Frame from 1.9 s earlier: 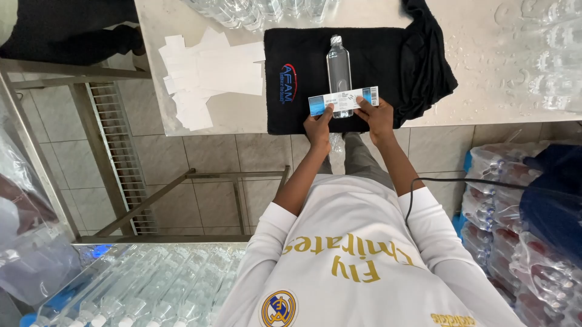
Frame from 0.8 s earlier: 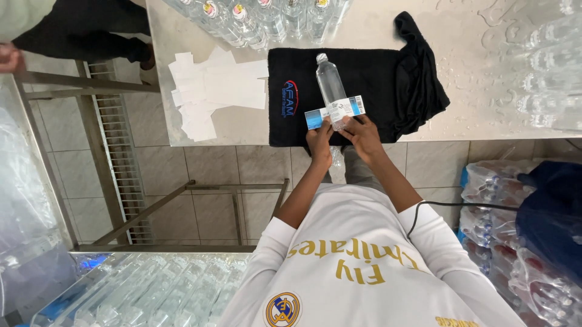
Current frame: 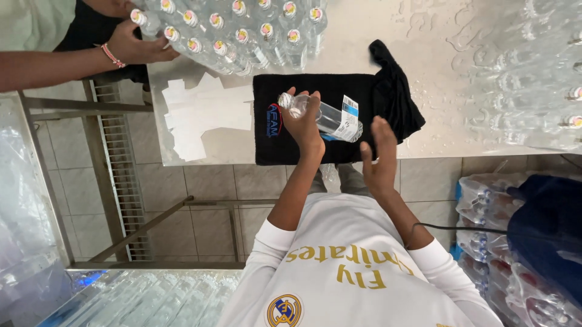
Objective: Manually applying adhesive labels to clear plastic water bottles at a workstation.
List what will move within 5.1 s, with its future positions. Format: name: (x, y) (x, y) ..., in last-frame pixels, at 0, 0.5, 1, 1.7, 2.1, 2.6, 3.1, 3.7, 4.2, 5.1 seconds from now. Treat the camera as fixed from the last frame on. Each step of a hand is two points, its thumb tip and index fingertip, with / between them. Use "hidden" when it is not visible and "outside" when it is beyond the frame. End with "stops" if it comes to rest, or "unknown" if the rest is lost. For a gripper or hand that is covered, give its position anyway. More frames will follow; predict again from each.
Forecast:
clear plastic water bottle: (323, 117) (364, 124) (455, 87) (411, 42) outside hidden hidden hidden hidden hidden
blue and white adhesive label: (346, 124) (385, 141) (410, 86) (383, 59) hidden hidden hidden hidden hidden hidden
clear plastic water bottle: hidden hidden hidden hidden hidden hidden (495, 57) (328, 106) (295, 102) (294, 104)
blue and white adhesive label: hidden hidden hidden hidden hidden hidden hidden hidden outside (389, 96)
left hand: (319, 96)/(293, 91) (374, 102)/(346, 83) (423, 130)/(418, 102) (334, 131)/(313, 112) (334, 146)/(321, 139) (349, 119)/(352, 139) (318, 143)/(327, 157) (291, 144)/(304, 154) (283, 124)/(277, 122) (352, 92)/(347, 87)
right hand: (364, 144)/(374, 122) (378, 146)/(373, 119) (432, 91)/(446, 78) (389, 58)/(409, 32) outside (569, 45)/outside (508, 40)/(514, 36) (413, 41)/(425, 76) outside (423, 117)/(424, 113)

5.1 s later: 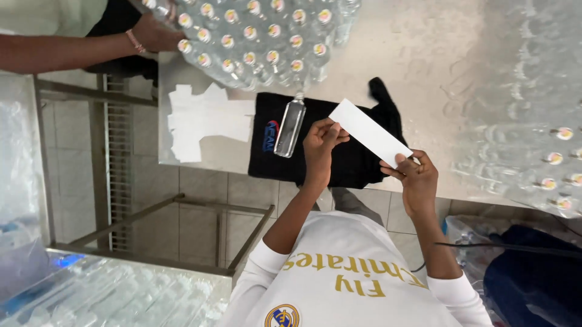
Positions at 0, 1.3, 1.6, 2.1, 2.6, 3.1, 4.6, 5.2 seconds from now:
clear plastic water bottle: (290, 126) (290, 126) (290, 126) (290, 126) (290, 126) (290, 126) (335, 136) (333, 135)
blue and white adhesive label: (371, 134) (329, 168) (294, 161) (311, 176) (310, 190) (334, 146) (382, 157) (334, 150)
left hand: (337, 126)/(334, 121) (302, 165)/(305, 161) (284, 151)/(283, 142) (306, 166)/(310, 162) (306, 170)/(316, 162) (204, 127)/(203, 123) (343, 149)/(319, 128) (330, 154)/(323, 134)
right hand: (400, 158)/(402, 155) (354, 173)/(355, 174) (341, 181)/(341, 179) (325, 171)/(322, 171) (312, 174)/(311, 172) (366, 156)/(364, 152) (403, 167)/(401, 162) (366, 155)/(362, 143)

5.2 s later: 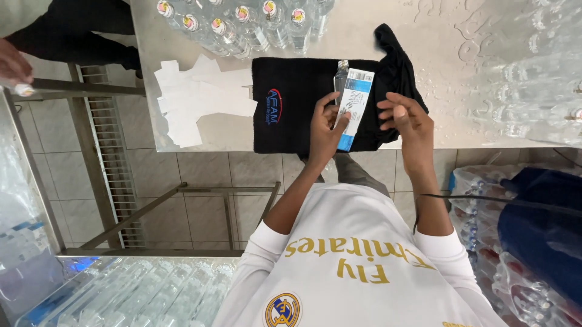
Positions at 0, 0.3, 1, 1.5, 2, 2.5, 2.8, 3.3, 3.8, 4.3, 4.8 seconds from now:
clear plastic water bottle: (341, 91) (341, 91) (341, 91) (341, 91) (341, 91) (341, 91) (345, 96) (346, 93) (334, 101) (355, 119) (416, 105)
blue and white adhesive label: (353, 109) (359, 113) (349, 124) (351, 119) (349, 120) (348, 120) (345, 121) (346, 116) (358, 113) (370, 141) (381, 119)
left hand: (349, 113)/(338, 93) (350, 125)/(340, 95) (343, 124)/(335, 126) (346, 121)/(333, 123) (343, 121)/(334, 126) (339, 123)/(333, 126) (337, 125)/(334, 135) (339, 120)/(323, 117) (328, 77)/(312, 74) (367, 98)/(344, 88) (443, 126)/(424, 73)
right hand: (399, 106)/(388, 95) (362, 119)/(367, 124) (362, 123)/(364, 127) (363, 116)/(364, 120) (362, 117)/(362, 120) (359, 117)/(361, 120) (356, 124)/(359, 124) (351, 119)/(360, 116) (376, 120)/(389, 104) (368, 127)/(365, 105) (384, 130)/(405, 99)

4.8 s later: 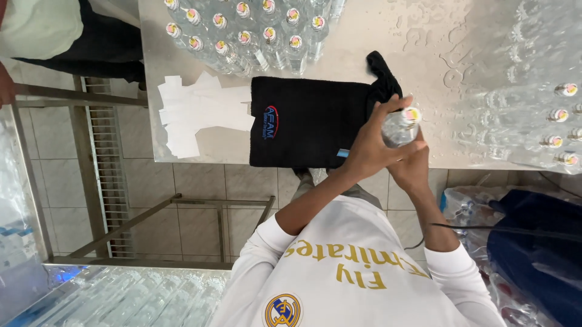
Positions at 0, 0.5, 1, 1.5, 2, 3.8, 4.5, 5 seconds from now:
clear plastic water bottle: (400, 129) (418, 127) (397, 80) (340, 18) hidden hidden hidden hidden
blue and white adhesive label: (371, 141) (382, 119) (372, 96) hidden hidden hidden hidden hidden
clear plastic water bottle: hidden hidden hidden hidden hidden (372, 119) (326, 115) (277, 116)
blue and white adhesive label: hidden hidden hidden hidden hidden hidden (250, 141) (233, 150)
left hand: (425, 150)/(409, 101) (383, 137)/(391, 117) (335, 143)/(321, 123) (348, 138)/(334, 127) (472, 137)/(470, 100) (375, 85)/(359, 89) (255, 139)/(254, 131) (227, 145)/(235, 138)
right hand: (373, 150)/(392, 122) (417, 123)/(425, 118) (379, 84)/(398, 64) (327, 31)/(353, 2) (519, 66)/(482, 49) unknown

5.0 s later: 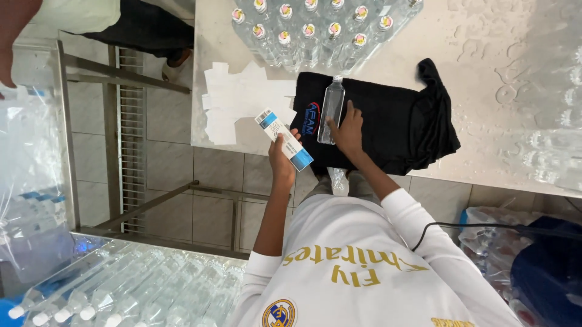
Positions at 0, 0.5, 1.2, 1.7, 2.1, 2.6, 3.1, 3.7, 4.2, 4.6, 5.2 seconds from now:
clear plastic water bottle: (331, 111) (351, 117) (358, 113) (369, 115) stops
blue and white adhesive label: (284, 140) (292, 144) (338, 131) (363, 126) (392, 142) (401, 141) (404, 133) (392, 144) (400, 137) (375, 143) (387, 109)
left hand: (281, 134)/(285, 128) (288, 136)/(293, 132) (336, 131)/(332, 125) (370, 133)/(359, 117) (369, 123)/(366, 116) (391, 136)/(389, 129) (374, 129)/(372, 124) (392, 129)/(391, 128) (390, 138)/(393, 121) (348, 123)/(359, 122) (310, 114)/(314, 113)
right hand: (327, 120)/(348, 100) (342, 116)/(368, 92) (347, 127)/(371, 108) (369, 152)/(369, 133) (395, 152)/(398, 139) (390, 145)/(398, 128) (425, 138)/(424, 142) (409, 134)/(410, 127) (388, 139)/(387, 133) (385, 138)/(382, 134) (400, 144)/(392, 141)

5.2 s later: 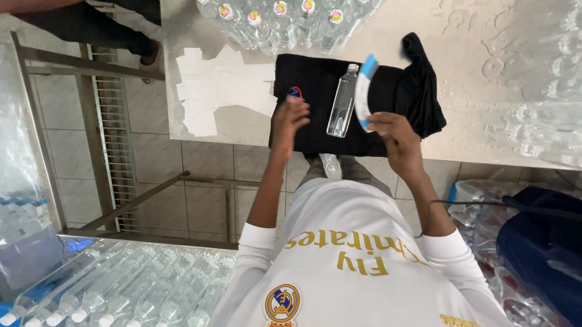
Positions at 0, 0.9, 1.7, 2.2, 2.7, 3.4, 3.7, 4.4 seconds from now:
clear plastic water bottle: (343, 102) (343, 102) (343, 102) (343, 102) (354, 97) (364, 106) (364, 112) (381, 125)
blue and white adhesive label: (364, 93) (346, 122) (343, 121) (341, 122) (342, 119) (362, 128) (373, 120) (388, 137)
left hand: (288, 99)/(293, 98) (341, 120)/(327, 114) (336, 120)/(323, 117) (334, 121)/(321, 116) (333, 122)/(305, 112) (343, 108)/(321, 100) (352, 87)/(337, 85) (372, 100)/(351, 94)
right hand: (378, 129)/(370, 126) (355, 124)/(358, 125) (351, 122)/(354, 123) (350, 123)/(353, 123) (341, 124)/(355, 119) (361, 136)/(387, 120) (378, 135)/(405, 114) (389, 131)/(388, 118)

